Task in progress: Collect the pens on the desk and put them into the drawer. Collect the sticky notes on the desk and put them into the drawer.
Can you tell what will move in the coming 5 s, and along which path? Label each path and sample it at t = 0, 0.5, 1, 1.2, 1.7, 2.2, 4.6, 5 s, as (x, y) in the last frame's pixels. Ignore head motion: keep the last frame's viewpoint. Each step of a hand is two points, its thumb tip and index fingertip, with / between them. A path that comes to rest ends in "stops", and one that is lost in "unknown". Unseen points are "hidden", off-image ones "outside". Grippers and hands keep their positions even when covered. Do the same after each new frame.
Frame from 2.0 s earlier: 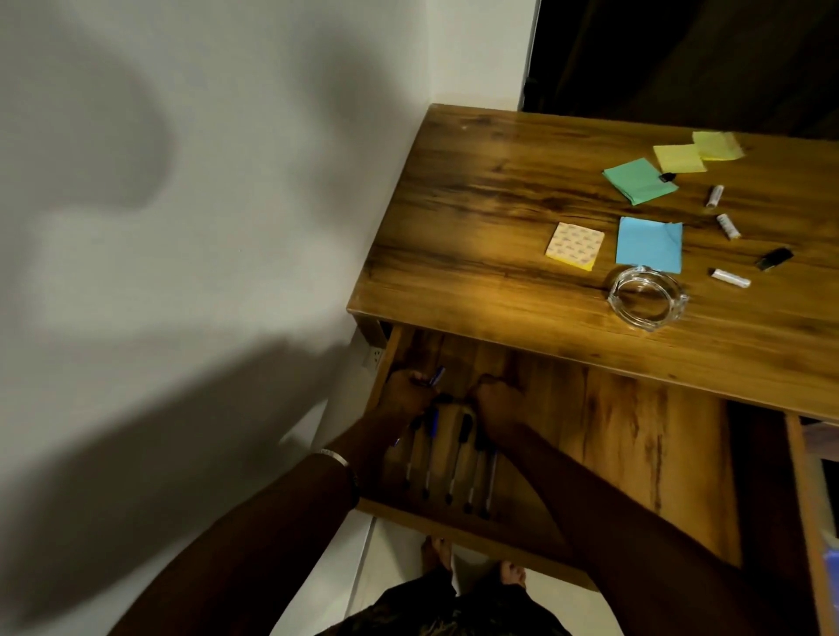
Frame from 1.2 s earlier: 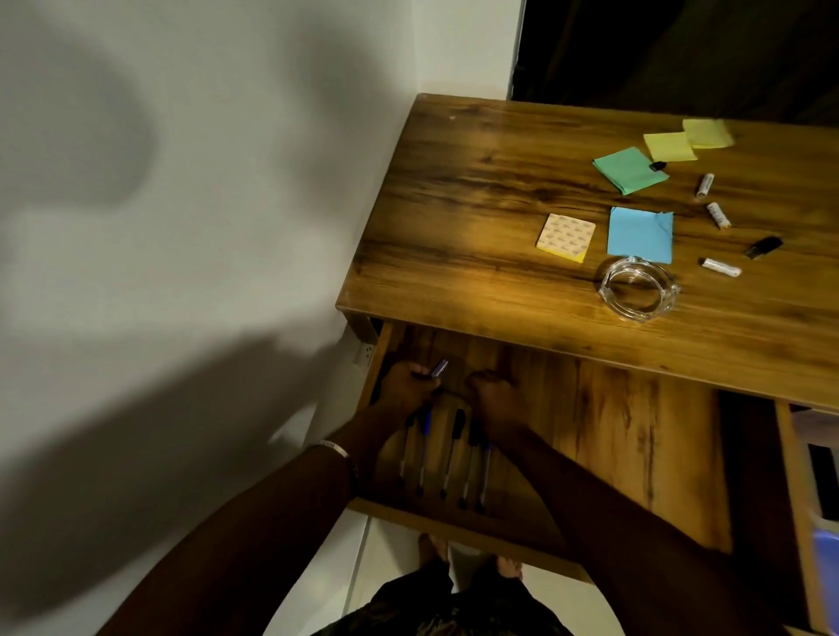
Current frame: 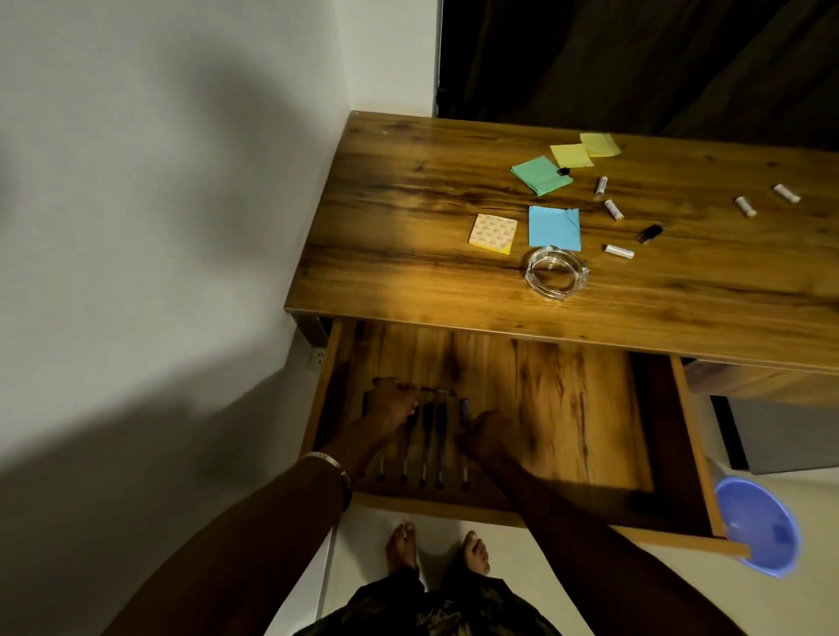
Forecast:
patterned yellow sticky note pad: (493, 233) (493, 233) (493, 233) (493, 233) (493, 233) (501, 236) hidden (486, 257)
blue sticky note pad: (554, 228) (554, 228) (554, 228) (554, 228) (554, 228) (554, 229) (488, 234) (485, 234)
left hand: (415, 387)/(416, 397) (424, 388)/(424, 401) (516, 355)/(512, 361) (533, 333)/(527, 337) (524, 264)/(518, 274) (515, 207)/(512, 217) (484, 217)/(470, 215) (484, 225)/(474, 225)
right hand: (459, 435)/(476, 431) (469, 412)/(484, 427) (566, 369)/(585, 375) (599, 344)/(612, 347) (599, 249)/(604, 255) (592, 207)/(591, 217) (507, 209)/(519, 216) (510, 222)/(516, 223)

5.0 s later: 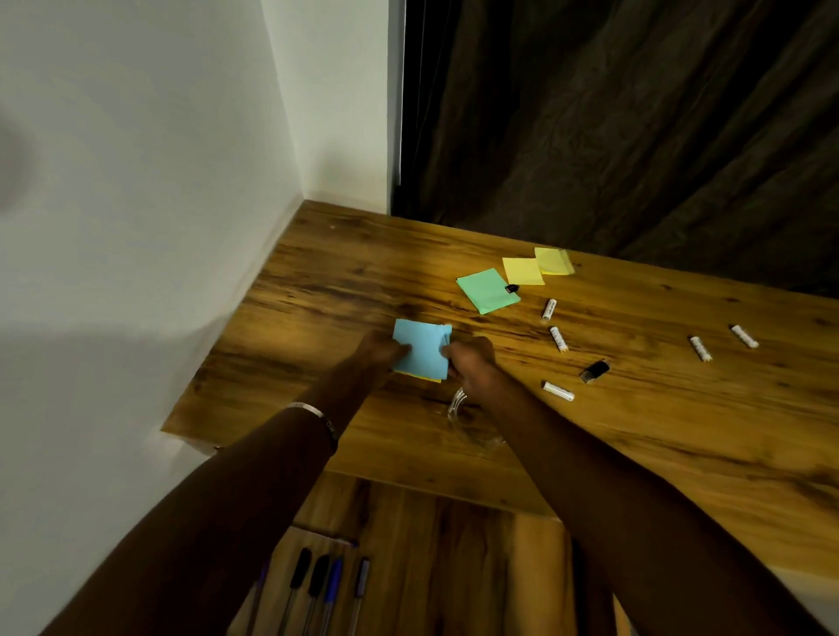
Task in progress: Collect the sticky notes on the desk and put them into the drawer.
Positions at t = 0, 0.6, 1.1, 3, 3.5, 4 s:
patterned yellow sticky note pad: (418, 376) (445, 412) (505, 568) hidden hidden hidden
blue sticky note pad: (421, 349) (444, 383) (508, 540) outside outside outside
left hand: (410, 350)/(404, 345) (427, 389)/(424, 380) (487, 542)/(488, 520) outside unknown
right hand: (436, 351)/(447, 350) (465, 380)/(467, 382) (536, 542)/(534, 538) outside/(528, 635) unknown

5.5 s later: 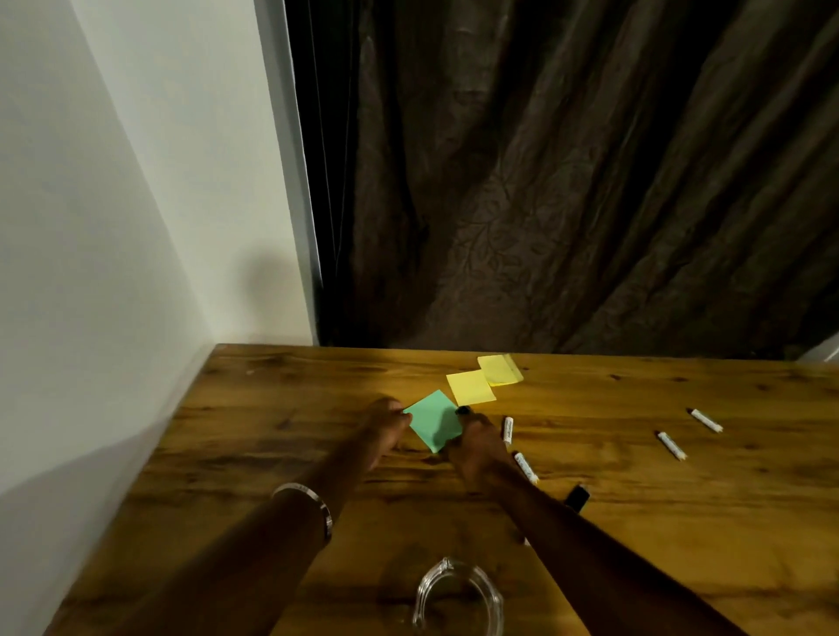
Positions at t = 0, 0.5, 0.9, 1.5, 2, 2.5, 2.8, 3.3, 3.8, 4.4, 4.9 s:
green sticky note pad: (434, 420) (434, 429) (431, 430) (419, 402) (425, 383) (434, 379) (434, 378) (433, 370) (440, 402) (517, 634) outside
yellow sticky note: (471, 387) (471, 387) (471, 387) (468, 386) (454, 377) (459, 378) hidden hidden hidden hidden hidden
left hand: (410, 413)/(408, 413) (424, 424)/(414, 421) (413, 422)/(408, 410) (409, 404)/(395, 395) (420, 387)/(408, 382) (426, 379)/(414, 377) (429, 380)/(417, 376) (428, 374)/(415, 376) (430, 405)/(422, 398) outside/(481, 597) outside
right hand: (444, 443)/(455, 417) (444, 443)/(459, 416) (443, 445)/(456, 427) (467, 398)/(473, 385) (455, 390)/(460, 373) (455, 378)/(456, 370) (451, 378)/(454, 372) (445, 373)/(446, 367) (458, 399)/(465, 398) (545, 587)/(546, 600) outside

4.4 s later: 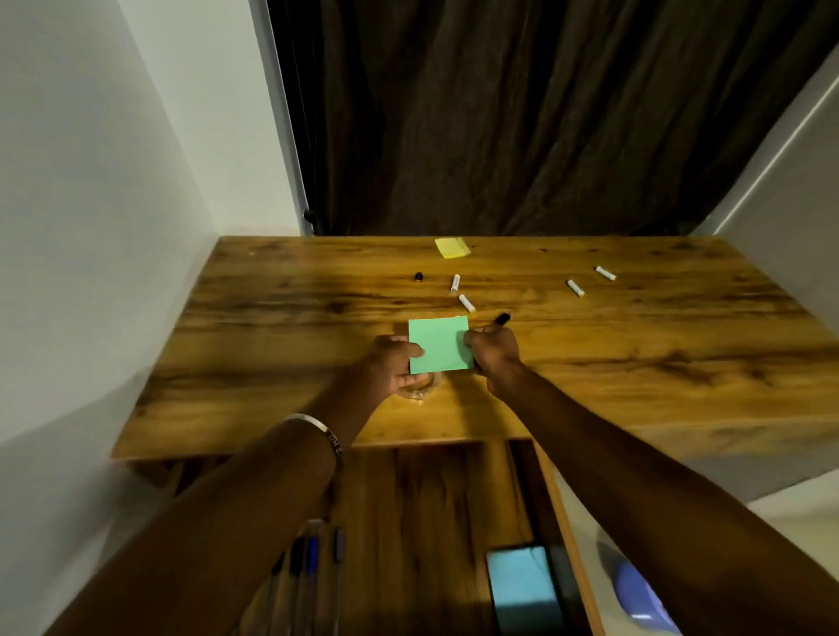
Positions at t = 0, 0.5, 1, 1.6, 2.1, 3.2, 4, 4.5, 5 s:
green sticky note pad: (439, 344) (455, 489) (443, 571) (453, 592) (458, 598) (465, 601) stops
left hand: (426, 356)/(423, 345) (442, 508)/(432, 492) (416, 571)/(408, 556) (421, 578)/(406, 567) (415, 575)/(398, 569) (440, 457)/(441, 453) (423, 265)/(431, 271) (446, 238)/(440, 250) (450, 242)/(447, 248)
right hand: (462, 335)/(462, 340) (479, 471)/(479, 467) (477, 568)/(478, 537) (484, 584)/(485, 550) (483, 579)/(476, 521) (490, 457)/(500, 443) (468, 286)/(474, 286) (459, 250)/(461, 248) (471, 251)/(468, 248)

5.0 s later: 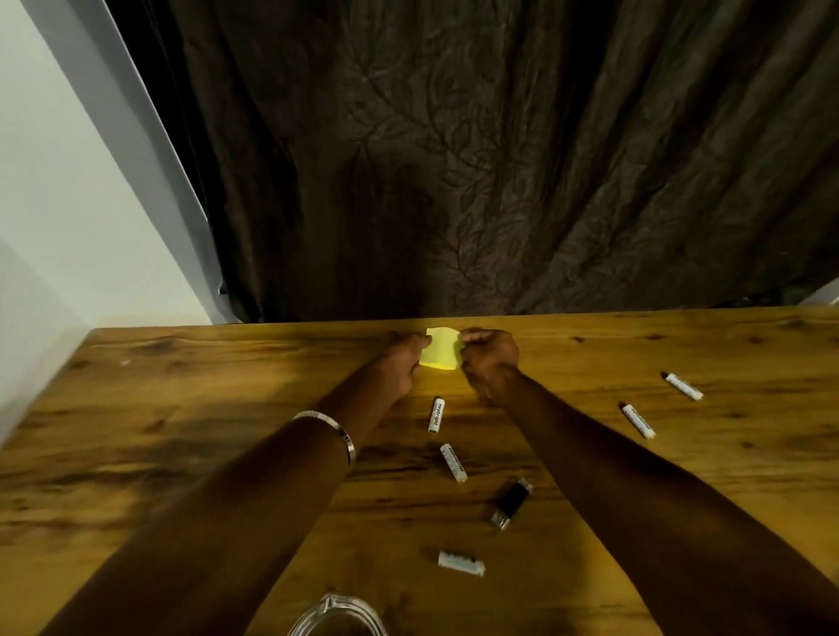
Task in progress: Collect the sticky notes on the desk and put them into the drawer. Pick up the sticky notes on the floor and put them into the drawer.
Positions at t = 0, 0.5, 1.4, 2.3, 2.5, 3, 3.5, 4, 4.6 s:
yellow sticky note pad: (440, 349) (436, 363) outside outside outside outside outside outside outside
left hand: (430, 342)/(428, 346) (428, 371)/(422, 366) outside outside outside outside outside outside outside
right hand: (465, 351)/(461, 343) (457, 368)/(457, 356) outside outside outside outside outside outside outside

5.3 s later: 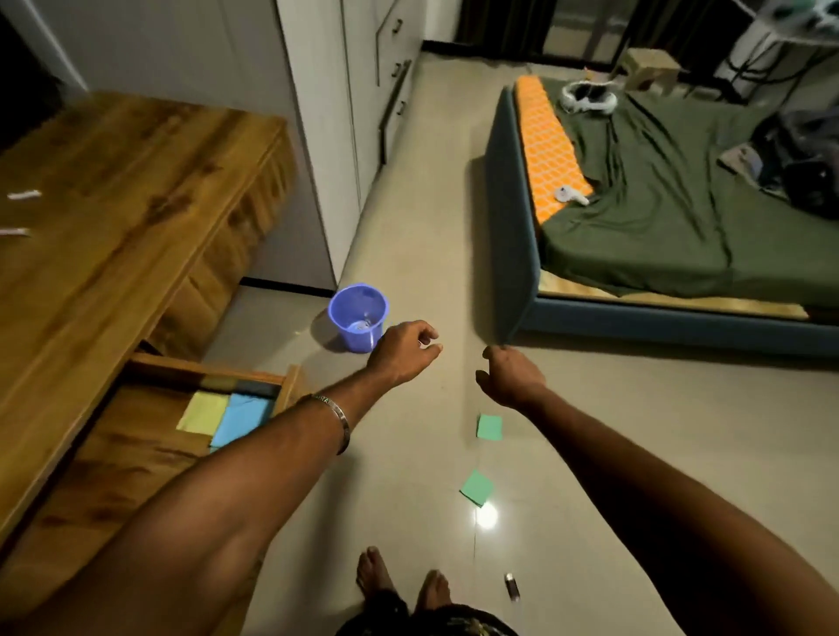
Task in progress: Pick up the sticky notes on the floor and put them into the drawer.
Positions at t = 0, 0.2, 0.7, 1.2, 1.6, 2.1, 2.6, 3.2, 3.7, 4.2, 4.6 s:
blue sticky note: hidden hidden outside outside outside outside outside outside outside outside (505, 577)
left hand: (441, 347)/(436, 339) (484, 378)/(477, 370) (544, 462)/(536, 450) (575, 536)/(569, 523) (595, 606)/(590, 598) (552, 632)/(547, 623) outside outside outside outside/(489, 632) (500, 563)/(501, 556)
right hand: (478, 371)/(489, 359) (525, 411)/(536, 399) (609, 515)/(619, 504) (626, 605)/(637, 599) outside outside outside outside outside outside (520, 594)/(520, 578)

